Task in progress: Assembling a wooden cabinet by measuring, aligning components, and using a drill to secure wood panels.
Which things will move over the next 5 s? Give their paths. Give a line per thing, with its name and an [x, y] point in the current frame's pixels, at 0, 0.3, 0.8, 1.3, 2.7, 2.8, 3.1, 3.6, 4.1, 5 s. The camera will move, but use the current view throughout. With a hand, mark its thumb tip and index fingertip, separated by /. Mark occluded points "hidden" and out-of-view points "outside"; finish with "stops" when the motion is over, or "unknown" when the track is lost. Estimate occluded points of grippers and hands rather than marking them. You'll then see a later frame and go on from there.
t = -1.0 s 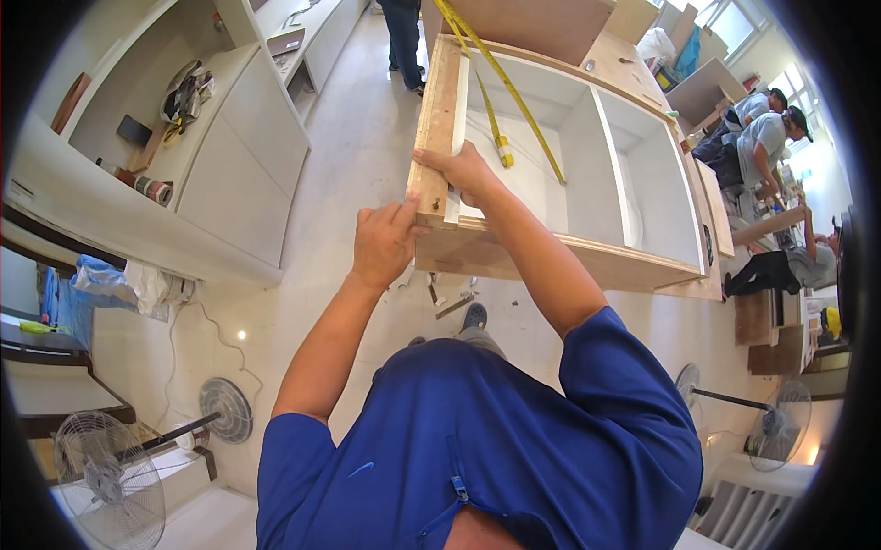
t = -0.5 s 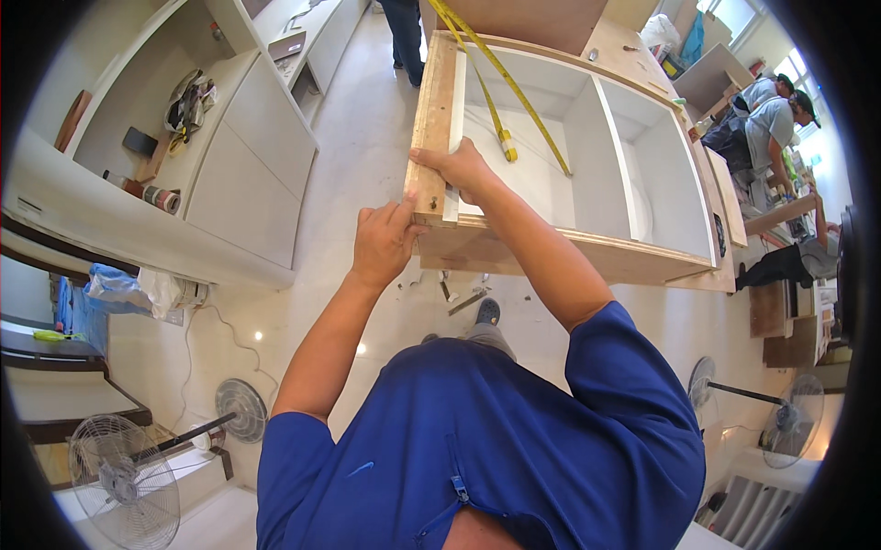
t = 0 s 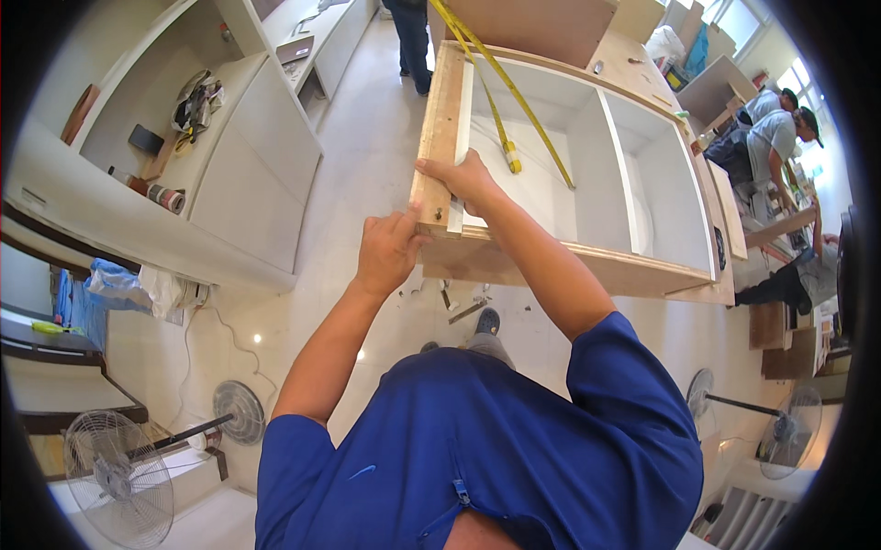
small pale metal piece (screw or bit): hidden hidden [406, 226] [386, 249] [670, 283] [667, 270] [655, 244] [652, 232] [658, 227] [659, 226]
left hand: [426, 238]/[421, 200] [430, 239]/[412, 200] [432, 222]/[419, 208] [396, 248]/[394, 230] [667, 280]/[669, 271] [664, 273]/[665, 265] [630, 266]/[626, 247] [620, 267]/[625, 251] [622, 231]/[630, 220] [607, 218]/[590, 228]
right hand: [422, 165]/[449, 161] [425, 163]/[454, 159] [424, 163]/[444, 161] [442, 145]/[475, 154] [670, 286]/[668, 275] [673, 275]/[669, 265] [659, 246]/[656, 246] [656, 238]/[651, 238] [661, 232]/[656, 236] [665, 230]/[657, 231]

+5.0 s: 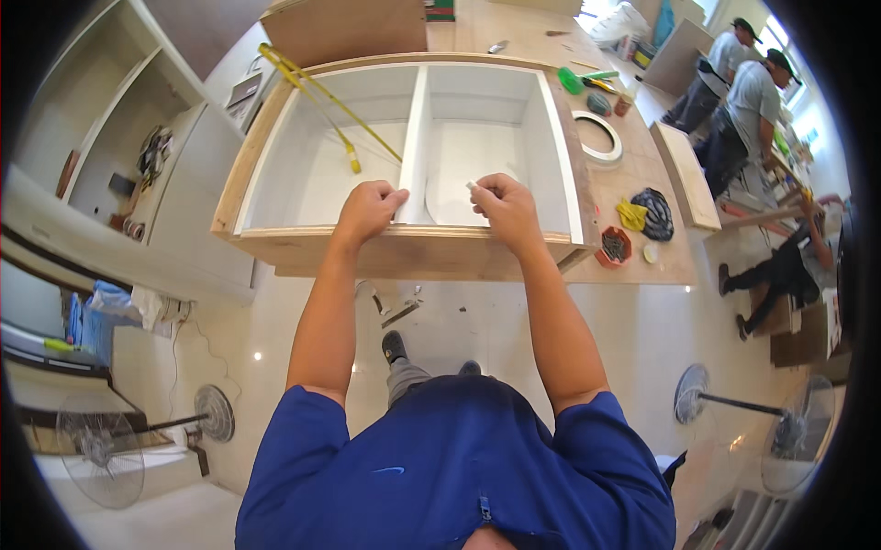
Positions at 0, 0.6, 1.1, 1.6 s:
left hand: [403, 193]/[392, 208] [409, 201]/[396, 213] [418, 210]/[397, 212] [404, 216]/[387, 207]
right hand: [475, 188]/[475, 193] [465, 190]/[468, 198] [471, 190]/[473, 196] [458, 193]/[459, 189]

